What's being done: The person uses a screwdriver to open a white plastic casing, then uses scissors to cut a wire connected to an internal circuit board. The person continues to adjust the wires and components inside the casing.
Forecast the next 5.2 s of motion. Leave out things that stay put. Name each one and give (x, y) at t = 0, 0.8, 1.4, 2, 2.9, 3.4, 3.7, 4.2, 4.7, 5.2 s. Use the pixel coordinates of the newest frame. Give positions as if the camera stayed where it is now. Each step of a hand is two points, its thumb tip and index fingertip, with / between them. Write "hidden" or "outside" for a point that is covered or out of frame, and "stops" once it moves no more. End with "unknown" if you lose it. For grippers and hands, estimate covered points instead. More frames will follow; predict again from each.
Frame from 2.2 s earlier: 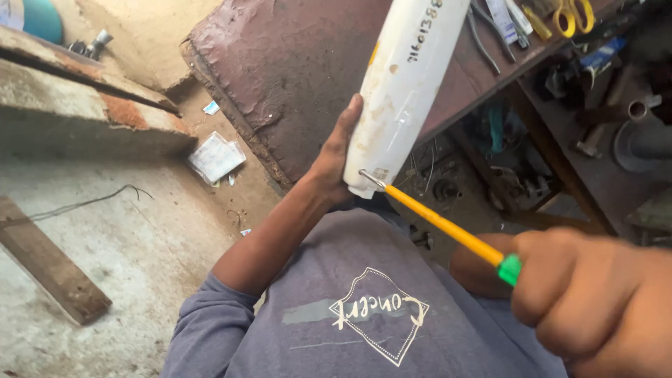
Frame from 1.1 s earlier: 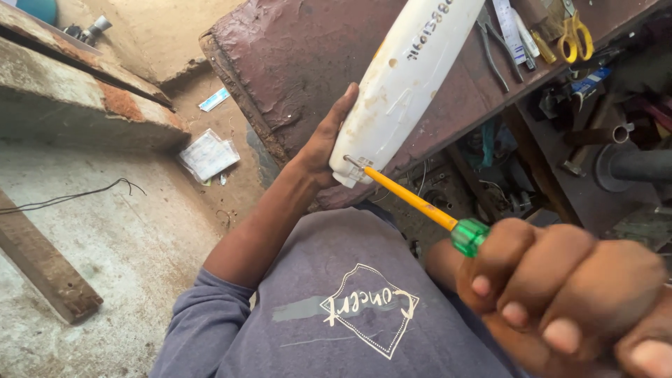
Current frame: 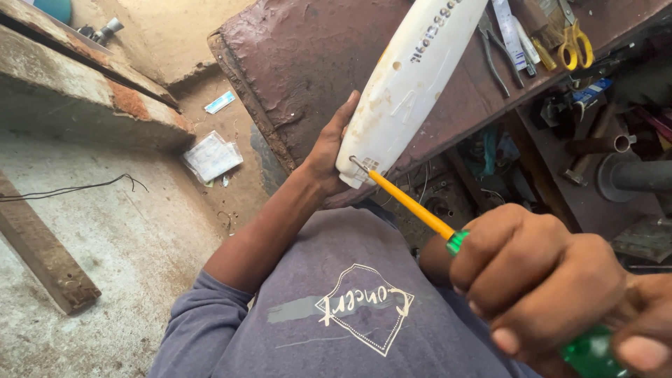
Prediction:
white plastic casing: (417, 55) (419, 63) (426, 68) (433, 68) (435, 69) (435, 67) (433, 69) (433, 72) (432, 65) (430, 58)
yellow screwdriver with green handle: (443, 230) (449, 234) (473, 240) (486, 248) (500, 241) (496, 244) (486, 256) (474, 258) (531, 256) (554, 251)
left hand: (351, 97)/(400, 108) (354, 106)/(402, 117) (360, 110)/(405, 119) (363, 113)/(406, 121) (365, 112)/(408, 124) (364, 111)/(408, 126) (362, 110)/(405, 125) (361, 111)/(404, 128) (358, 111)/(404, 125) (358, 107)/(406, 120)
right hand: (623, 370)/(597, 356) (566, 358)/(588, 344) (586, 353)/(563, 303) (586, 336)/(611, 300) (454, 222)/(505, 203) (449, 229)/(480, 207) (431, 231)/(460, 214) (425, 225)/(452, 213) (493, 253)/(535, 222) (500, 236)/(558, 216)

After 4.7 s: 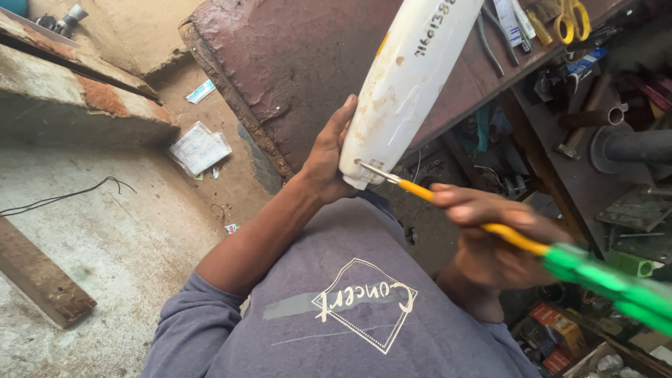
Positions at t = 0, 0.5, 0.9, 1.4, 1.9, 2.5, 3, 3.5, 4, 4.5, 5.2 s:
white plastic casing: (422, 47) (420, 39) (422, 41) (420, 40) (421, 38) (416, 36) (416, 30) (430, 35) (426, 46) (433, 46) (435, 45)
yellow screwdriver with green handle: (536, 248) (559, 240) (568, 259) (520, 253) (509, 245) (563, 229) (505, 253) (512, 255) (508, 233) (512, 248) (518, 238)
left hand: (347, 101)/(396, 112) (346, 97)/(398, 107) (346, 97)/(399, 107) (345, 97)/(396, 106) (347, 91)/(401, 103) (346, 89)/(392, 98) (344, 86)/(386, 99) (356, 88)/(402, 102) (352, 99)/(394, 111) (357, 98)/(400, 112) (363, 96)/(410, 107)
right hand: (495, 246)/(539, 213) (502, 227)/(562, 203) (512, 247)/(550, 221) (468, 230)/(500, 219) (468, 225)/(478, 197) (595, 300)/outside outside/(618, 363) (670, 352)/(636, 344) outside/(657, 311) outside/(657, 334) outside

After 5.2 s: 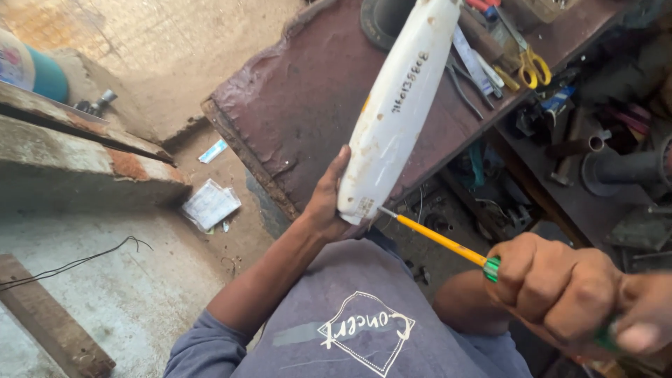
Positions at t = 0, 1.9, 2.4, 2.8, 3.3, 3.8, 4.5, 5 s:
white plastic casing: (397, 105) (386, 122) (387, 121) (394, 119) (386, 120) stops
yellow screwdriver with green handle: (478, 259) hidden (505, 272) (491, 271) (478, 269) (490, 265) (493, 267) (541, 252)

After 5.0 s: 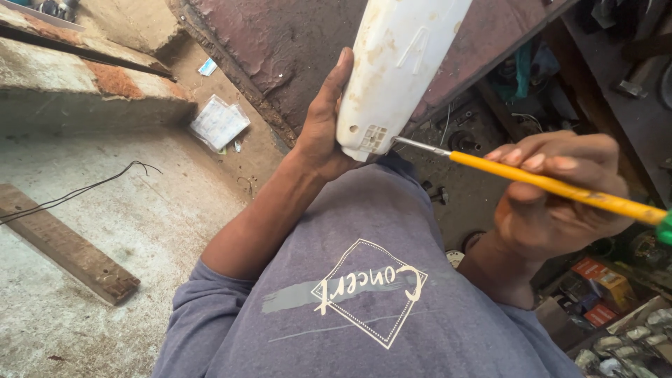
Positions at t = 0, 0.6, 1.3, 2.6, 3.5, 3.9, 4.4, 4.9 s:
white plastic casing: (418, 7) outside outside outside outside stops
yellow screwdriver with green handle: (646, 214) (492, 42) hidden (379, 30) stops
left hand: (342, 60)/(406, 58) (335, 57)/(400, 60) (349, 53)/(407, 56) (354, 62)/(400, 56) (362, 68)/(391, 81) (361, 72)/(394, 73) (366, 105)/(398, 79) (363, 101)/(410, 93)
right hand: (514, 188)/(551, 165) (457, 43)/(458, 40) (390, 107)/(483, 32) (358, 141)/(448, 30) (376, 77)/outside (371, 82)/outside (383, 80)/outside (379, 81)/(483, 0)

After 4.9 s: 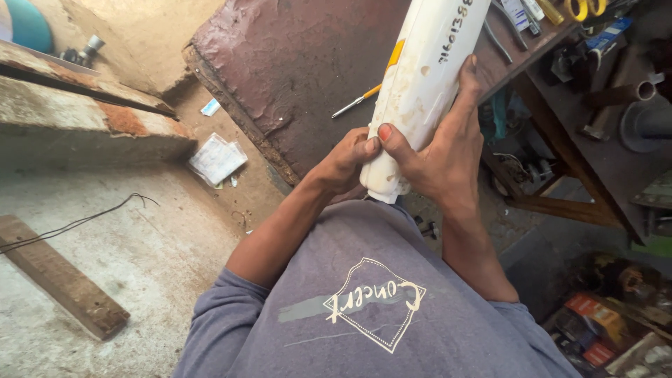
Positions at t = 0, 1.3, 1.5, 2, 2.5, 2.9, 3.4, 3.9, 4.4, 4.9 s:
white plastic casing: (443, 55) (424, 54) (430, 57) (428, 64) (430, 59) (420, 58) (421, 64) (425, 74) stops
yellow screwdriver with green handle: (379, 89) (379, 89) (379, 89) (379, 89) (362, 109) (474, 69) outside outside (615, 117) (620, 107)
left hand: (371, 145)/(409, 136) (351, 123)/(391, 121) (360, 125)/(399, 134) (353, 132)/(393, 123) (349, 129)/(389, 128) (344, 130)/(388, 129) (344, 130)/(388, 130) stops
right hand: (385, 129)/(472, 68) (394, 127)/(367, 108) (389, 131)/(370, 112) (425, 122)/(408, 101) (418, 86)/(417, 62) (463, 83)/(465, 73) (655, 149)/(659, 123) (548, 124)/(623, 108) (498, 117)/(543, 92) (509, 110)/(548, 78)

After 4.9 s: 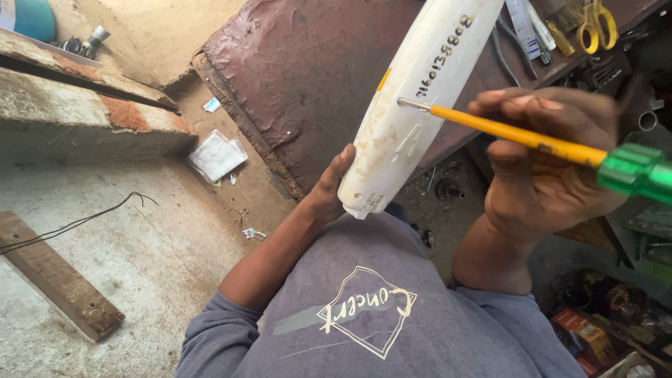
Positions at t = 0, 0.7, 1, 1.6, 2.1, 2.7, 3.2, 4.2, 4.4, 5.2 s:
white plastic casing: (422, 89) (422, 86) (422, 86) (423, 85) (421, 84) (421, 79) (424, 78) (423, 76) (426, 76) (425, 86)
yellow screwdriver with green handle: (590, 156) (594, 139) (590, 146) (593, 139) (585, 134) (645, 216) (547, 251) (479, 281) (500, 276) outside
left hand: (346, 149)/(388, 147) (347, 146)/(387, 145) (348, 146)/(388, 145) (348, 145)/(389, 145) (347, 145)/(393, 140) (345, 144)/(394, 138) (348, 138)/(396, 138) (346, 139)/(399, 137) (348, 140)/(400, 137) (354, 135)/(403, 128)
right hand: (497, 142)/(534, 115) (516, 123)/(556, 96) (513, 127)/(558, 104) (515, 131)/(562, 108) (513, 127)/(558, 96) (565, 192)/(608, 174) (492, 244)/(507, 213) (430, 255)/(461, 241) (450, 250)/(484, 237) (618, 173)/(649, 133)

